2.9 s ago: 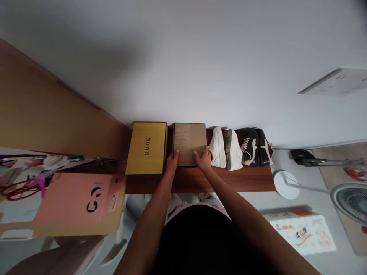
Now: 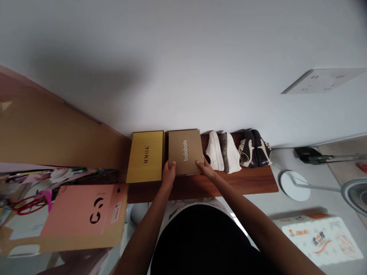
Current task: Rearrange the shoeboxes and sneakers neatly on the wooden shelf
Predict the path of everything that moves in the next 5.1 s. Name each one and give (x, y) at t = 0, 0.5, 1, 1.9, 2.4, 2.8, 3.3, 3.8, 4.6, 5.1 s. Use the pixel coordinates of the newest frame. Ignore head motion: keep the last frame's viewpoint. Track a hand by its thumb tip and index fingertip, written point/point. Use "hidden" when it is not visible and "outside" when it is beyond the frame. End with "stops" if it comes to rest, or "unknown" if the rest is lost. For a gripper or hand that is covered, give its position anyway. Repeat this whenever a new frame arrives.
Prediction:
white sneaker: (231, 154) (231, 154) (230, 153) (230, 150) (227, 147) (225, 147) stops
left hand: (174, 162)/(172, 160) (173, 163)/(170, 158) (209, 167)/(206, 159) (219, 168)/(217, 163) (219, 166)/(218, 164) (218, 165)/(217, 164) (237, 170)/(237, 162) (249, 167)/(246, 164) (250, 159)/(249, 160) (256, 161)/(252, 157)
right hand: (197, 161)/(201, 156) (194, 160)/(198, 153) (235, 167)/(236, 164) (230, 169)/(233, 167) (226, 167)/(227, 165) (224, 166)/(224, 164) (244, 163)/(244, 158) (259, 162)/(263, 163) (257, 160)/(256, 159) (259, 159)/(258, 156)

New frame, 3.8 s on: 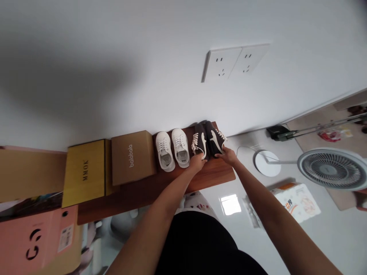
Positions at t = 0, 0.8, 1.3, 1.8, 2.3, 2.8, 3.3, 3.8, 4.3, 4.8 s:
yellow MMOK shoebox: (87, 172) (87, 172) (87, 172) (87, 172) (76, 180) (90, 173) (87, 172) stops
brown balabala shoebox: (132, 157) (132, 157) (132, 157) (132, 157) (131, 168) (132, 159) stops
left hand: (206, 162)/(204, 159) (206, 154)/(206, 155) (208, 155)/(206, 152) (141, 192)/(142, 191) (64, 206)/(62, 206) (103, 206)/(112, 197) (161, 184)/(163, 175) (166, 162)/(166, 161) (208, 159)/(210, 156) unknown
right hand: (216, 155)/(220, 155) (215, 152)/(215, 152) (213, 153)/(214, 150) (149, 188)/(151, 182) (134, 185)/(148, 181) (133, 191)/(132, 187) (173, 175)/(176, 166) (187, 158)/(186, 157) (213, 152)/(214, 149) (225, 149)/(225, 149)

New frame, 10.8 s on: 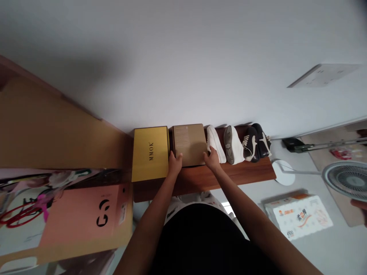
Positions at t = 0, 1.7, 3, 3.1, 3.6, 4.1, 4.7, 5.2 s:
left hand: (181, 154)/(173, 151) (178, 162)/(177, 159) (180, 160)/(176, 157) (180, 159)/(176, 156) (179, 157)/(173, 154) (218, 160)/(208, 154) (223, 157)/(221, 158) (223, 156)/(223, 157)
right hand: (205, 153)/(209, 147) (202, 164)/(205, 154) (204, 160)/(202, 155) (204, 159)/(202, 154) (204, 157)/(202, 151) (238, 158)/(240, 153) (234, 154)/(237, 155) (229, 152)/(226, 151)

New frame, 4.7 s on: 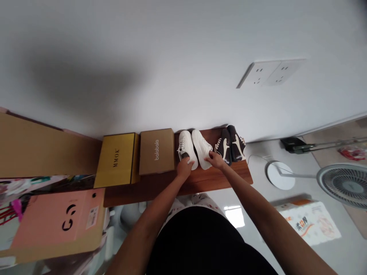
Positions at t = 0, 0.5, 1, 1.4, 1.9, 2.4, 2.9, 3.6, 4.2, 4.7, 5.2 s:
left hand: (193, 163)/(191, 164) (192, 161)/(194, 163) (195, 164)/(193, 157) (223, 166)/(220, 159) (225, 164)/(224, 160) (225, 157)/(225, 157) (209, 164)/(211, 159) (108, 183)/(110, 182) (124, 196)/(133, 188) (177, 179)/(176, 178) (185, 164)/(190, 168)
right hand: (205, 159)/(208, 160) (199, 157)/(198, 156) (206, 158)/(204, 156) (239, 156)/(242, 153) (233, 155)/(236, 155) (232, 157)/(233, 156) (223, 162)/(223, 158) unknown

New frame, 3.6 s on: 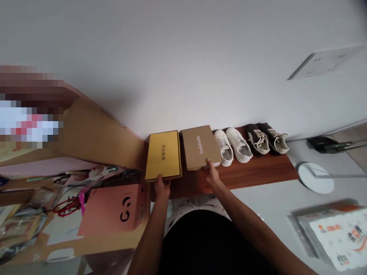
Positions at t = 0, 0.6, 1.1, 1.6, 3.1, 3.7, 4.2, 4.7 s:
left hand: (159, 175)/(160, 174) (171, 189)/(176, 182) (224, 171)/(219, 171) (227, 157)/(232, 161) (263, 146)/(256, 142) (222, 180)/(221, 176) (183, 195)/(186, 188) (155, 189)/(158, 182)

